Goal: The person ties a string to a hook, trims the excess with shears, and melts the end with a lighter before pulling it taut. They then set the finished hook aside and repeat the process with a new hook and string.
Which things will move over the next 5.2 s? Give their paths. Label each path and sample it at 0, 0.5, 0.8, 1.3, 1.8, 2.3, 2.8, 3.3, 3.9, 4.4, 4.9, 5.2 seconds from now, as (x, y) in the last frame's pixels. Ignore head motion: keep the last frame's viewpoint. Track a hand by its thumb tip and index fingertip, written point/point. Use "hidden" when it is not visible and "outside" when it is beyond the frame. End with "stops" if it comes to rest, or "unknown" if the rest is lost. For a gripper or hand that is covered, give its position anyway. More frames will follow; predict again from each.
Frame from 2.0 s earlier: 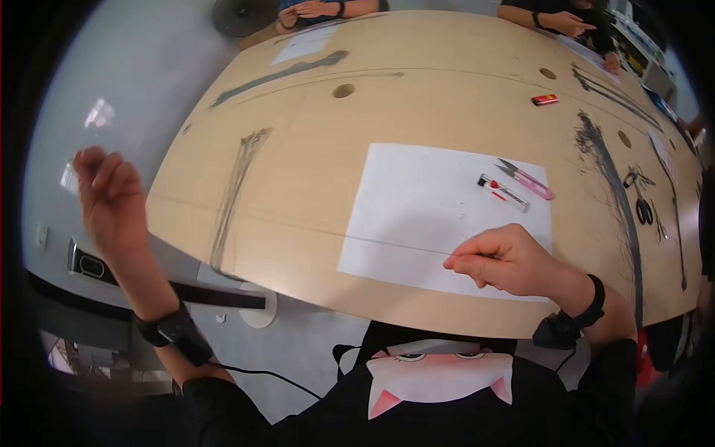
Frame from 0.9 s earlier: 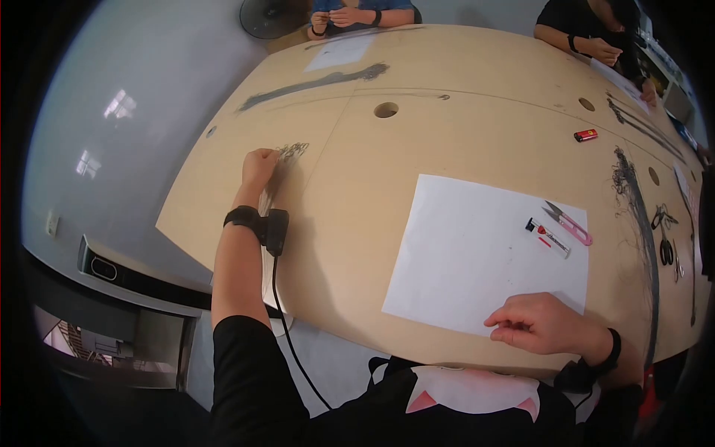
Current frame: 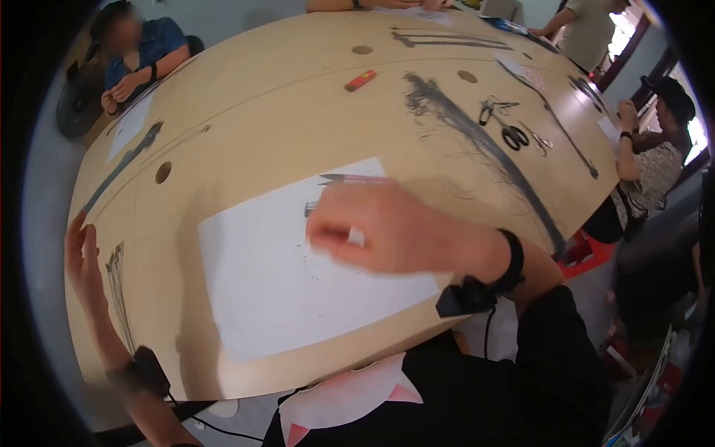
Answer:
fishing hook with dark string: hidden hidden hidden (427, 108) (308, 154) (270, 212) (278, 214) (282, 211) (287, 216) (284, 205) (285, 208) (282, 210)
left hand: (91, 231)/(85, 216) (186, 212)/(180, 180) (208, 191)/(204, 156) (229, 203)/(229, 174) (279, 221)/(274, 183) (256, 227)/(262, 214) (262, 222)/(276, 209) (270, 226)/(274, 221) (274, 229)/(274, 229) (289, 227)/(292, 221) (290, 225)/(302, 227) (281, 223)/(293, 227)
right hand: (331, 240)/(336, 234) (443, 131)/(441, 127) (426, 134)/(427, 130) (429, 115)/(434, 113) (320, 144)/(322, 112) (299, 209)/(286, 182) (296, 215)/(288, 185) (297, 212)/(288, 196) (303, 209)/(299, 183) (304, 201)/(299, 169) (300, 203)/(291, 176) (309, 206)/(289, 178)

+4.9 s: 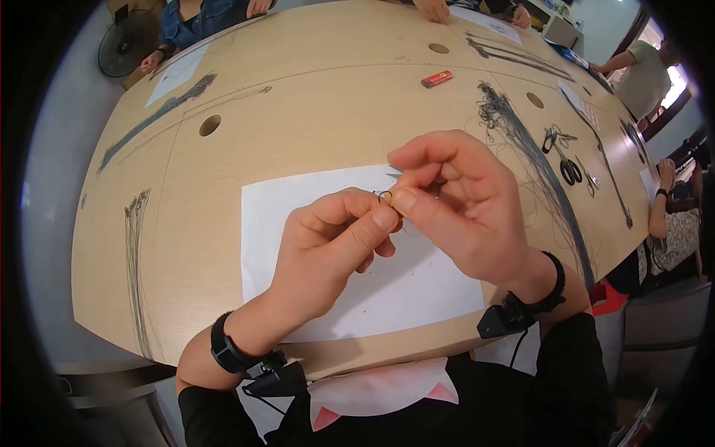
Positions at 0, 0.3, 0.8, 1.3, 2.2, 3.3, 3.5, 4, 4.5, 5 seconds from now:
fishing hook with dark string: (385, 198) (381, 199) (391, 212) (394, 210) (390, 210) (394, 212) (394, 211) (391, 206) (387, 206) (122, 113)
left hand: (386, 217)/(394, 222) (375, 213)/(387, 220) (384, 225)/(394, 225) (382, 220)/(397, 221) (382, 217)/(393, 221) (389, 223)/(392, 216) (387, 223)/(390, 216) (382, 219)/(390, 220) (381, 216)/(391, 217) (116, 137)/(135, 115)
right hand: (408, 197)/(404, 164) (413, 202)/(403, 167) (409, 217)/(410, 188) (423, 211)/(408, 183) (411, 215)/(401, 191) (417, 205)/(402, 186) (418, 204)/(405, 184) (419, 203)/(404, 188) (415, 203)/(399, 174) (379, 234)/(377, 227)

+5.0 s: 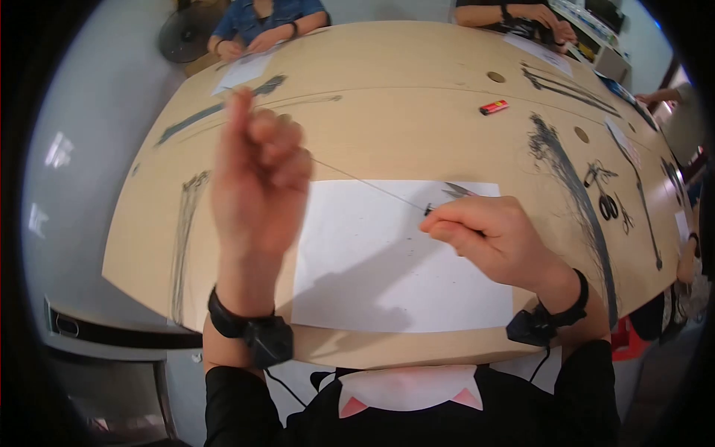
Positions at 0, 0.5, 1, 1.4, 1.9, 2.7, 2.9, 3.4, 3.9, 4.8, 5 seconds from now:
fishing hook with dark string: (241, 92) hidden (109, 236) (198, 180) hidden hidden hidden hidden hidden hidden hidden
right hand: (438, 231)/(436, 226) (432, 293)/(428, 287) (434, 311)/(427, 288) (512, 297)/(508, 272) (575, 219)/(575, 204) (540, 162)/(545, 161) (535, 161)/(544, 161) (535, 157)/(547, 167) (534, 159)/(546, 167) (539, 156)/(546, 166) (541, 155)/(545, 164)

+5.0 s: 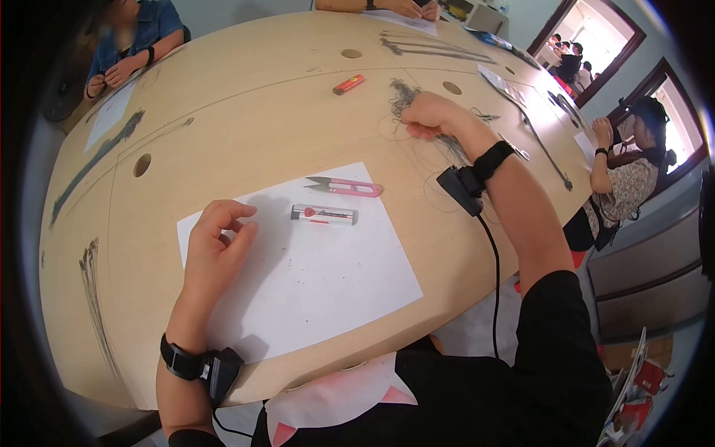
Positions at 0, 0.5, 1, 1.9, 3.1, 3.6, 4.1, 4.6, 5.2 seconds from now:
fishing hook with dark string: (402, 120) (384, 107) (279, 230) (260, 218) (120, 198) (243, 229) (258, 230) (258, 225) (263, 231)
left hand: (250, 228)/(249, 217) (250, 225)/(251, 207) (271, 243)/(265, 216) (263, 234)/(265, 224) (134, 195)/(137, 198) (237, 233)/(250, 239) (258, 238)/(266, 238) (258, 242)/(263, 234) (260, 245)/(267, 241)
right hand: (406, 118)/(412, 126) (384, 104)/(392, 114) (298, 235)/(305, 222) (273, 211)/(268, 207) (573, 304)/(550, 313) (268, 232)/(259, 219) (270, 229)/(273, 224) (278, 228)/(266, 223) (277, 230)/(267, 228)

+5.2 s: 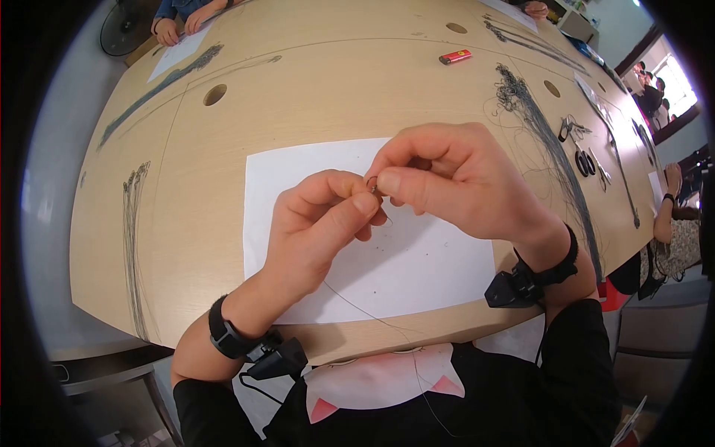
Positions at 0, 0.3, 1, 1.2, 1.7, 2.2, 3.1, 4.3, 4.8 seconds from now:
left hand: (364, 200)/(372, 197) (357, 187)/(371, 194) (369, 193)/(377, 200) (373, 199)/(378, 199) (372, 202)/(379, 199) (376, 202)/(379, 199) (364, 193)/(364, 184) (354, 180)/(363, 183) (361, 173)/(366, 173)
right hand: (393, 187)/(379, 182) (392, 179)/(384, 184) (397, 182)/(404, 187) (395, 188)/(402, 193) (399, 182)/(404, 191) (396, 184)/(403, 192) (392, 171)/(398, 180) (390, 174)/(381, 164) (391, 169)/(387, 165)

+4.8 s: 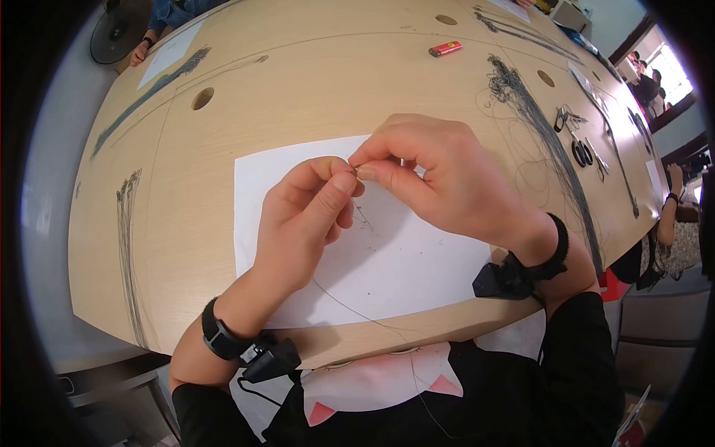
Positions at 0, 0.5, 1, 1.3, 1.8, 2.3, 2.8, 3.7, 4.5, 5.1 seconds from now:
clear lighter with red and white label: hidden hidden hidden hidden hidden hidden hidden hidden (400, 133) (409, 149)
fishing hook with dark string: (355, 171) (356, 169) (351, 164) (348, 167) (349, 177) (355, 172) (354, 170) (359, 172) (329, 149) (346, 163)
left hand: (345, 174)/(351, 173) (344, 173)/(356, 175) (334, 171)/(344, 175) (337, 173)/(346, 179) (339, 189)/(345, 186) (351, 185)/(347, 186) (349, 181)/(353, 186) (353, 186)/(354, 184) (328, 162)/(332, 166) (343, 175)/(344, 171)
right hand: (375, 168)/(372, 164) (380, 159)/(369, 154) (378, 161)/(378, 152) (381, 181)/(387, 179) (368, 178)/(381, 179) (369, 179)/(376, 179) (367, 172)/(374, 170) (372, 182)/(382, 180) (408, 149)/(410, 138) (369, 167)/(367, 157)

